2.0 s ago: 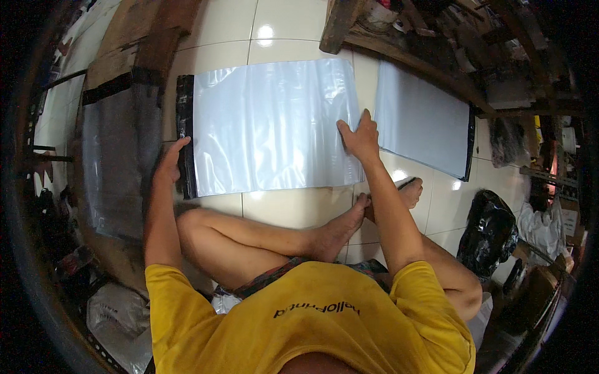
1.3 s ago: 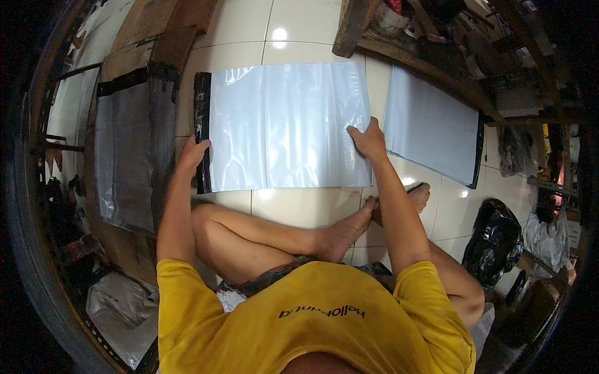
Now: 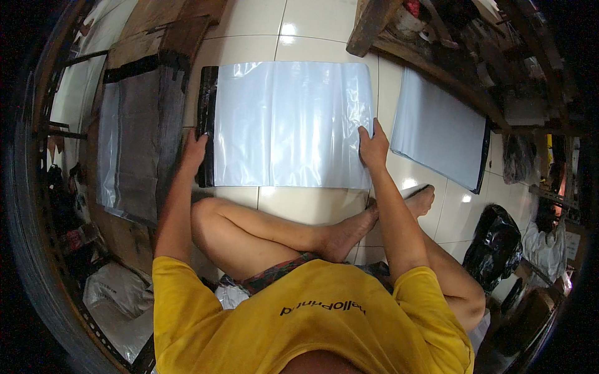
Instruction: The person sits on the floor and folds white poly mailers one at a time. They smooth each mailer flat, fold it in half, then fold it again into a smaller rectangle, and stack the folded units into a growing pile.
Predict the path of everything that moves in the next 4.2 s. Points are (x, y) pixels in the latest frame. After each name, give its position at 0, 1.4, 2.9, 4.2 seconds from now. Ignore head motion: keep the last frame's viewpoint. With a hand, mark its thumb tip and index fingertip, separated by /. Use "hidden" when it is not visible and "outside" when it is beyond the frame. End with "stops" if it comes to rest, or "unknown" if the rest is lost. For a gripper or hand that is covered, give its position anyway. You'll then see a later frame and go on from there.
left hand: (205, 136)/(199, 128) (211, 140)/(199, 132) (326, 171)/(318, 143) (312, 90)/(295, 64)
right hand: (365, 128)/(376, 120) (335, 166)/(356, 141) (347, 166)/(360, 143) (334, 106)/(344, 75)

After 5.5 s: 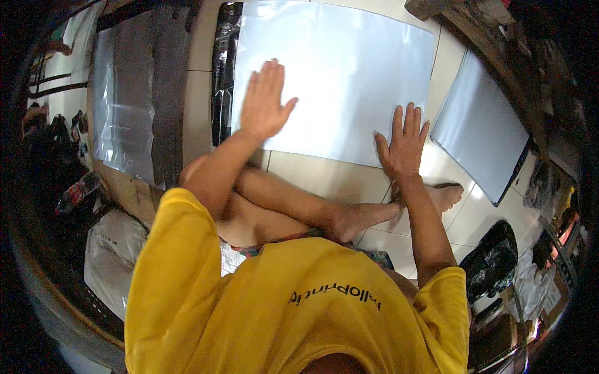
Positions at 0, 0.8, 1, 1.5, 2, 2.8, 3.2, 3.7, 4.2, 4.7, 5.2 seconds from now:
left hand: (294, 98)/(278, 64) (314, 148)/(314, 141) (311, 146)/(311, 141) (303, 137)/(305, 132) (239, 120)/(242, 109) (229, 116)/(229, 113) (230, 103)/(227, 83) (244, 112)/(243, 89) (243, 104)/(242, 94) (286, 122)/(292, 100) (306, 98)/(312, 83)
right hand: (378, 135)/(400, 108) (351, 152)/(350, 143) (354, 150)/(354, 142) (385, 154)/(383, 141) (393, 156)/(389, 140) (404, 141)/(409, 137) (415, 113)/(417, 113) (397, 132)/(390, 110) (405, 120)/(414, 110) (387, 142)/(388, 114) (374, 130)/(376, 101)

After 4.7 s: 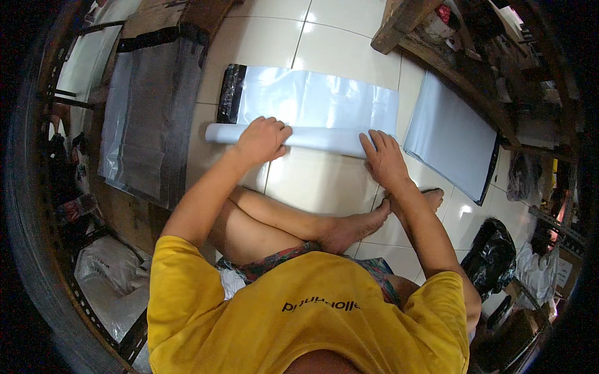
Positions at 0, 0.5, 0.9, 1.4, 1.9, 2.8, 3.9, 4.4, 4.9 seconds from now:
stack of white poly mailers with black flaps: (307, 117) (310, 111) (306, 91) (321, 128) (309, 110) (392, 97) (394, 97) (390, 92) (396, 108)
left hand: (280, 151)/(284, 132) (296, 130)/(301, 117) (319, 113)/(330, 91) (328, 113)/(322, 113) (329, 114)/(301, 95) (344, 151)/(312, 108) (337, 155)/(312, 114) (339, 151)/(319, 114) (346, 159)/(320, 119)
right hand: (368, 161)/(365, 136) (355, 153)/(354, 126) (354, 130)/(357, 101) (334, 158)/(331, 147) (322, 191)/(347, 146) (328, 169)/(376, 93) (331, 169)/(364, 100) (333, 158)/(359, 94) (370, 184)/(430, 74)

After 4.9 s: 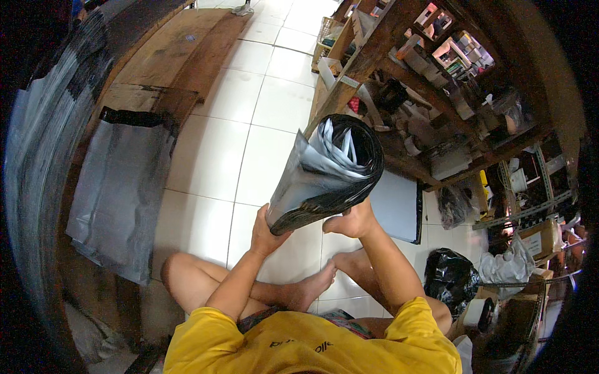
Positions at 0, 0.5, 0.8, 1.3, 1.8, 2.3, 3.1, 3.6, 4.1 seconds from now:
stack of white poly mailers with black flaps: (323, 180) (328, 191) (325, 195) (323, 200) (328, 186) (332, 183) (326, 194) stops
right hand: (313, 224)/(339, 148) (291, 135)/(300, 77) (308, 128)/(316, 86) (288, 135)/(304, 96) (295, 109)/(310, 86) (323, 91)/(326, 67) (329, 105)/(329, 69) (304, 112)/(308, 72) (342, 115)/(332, 70)

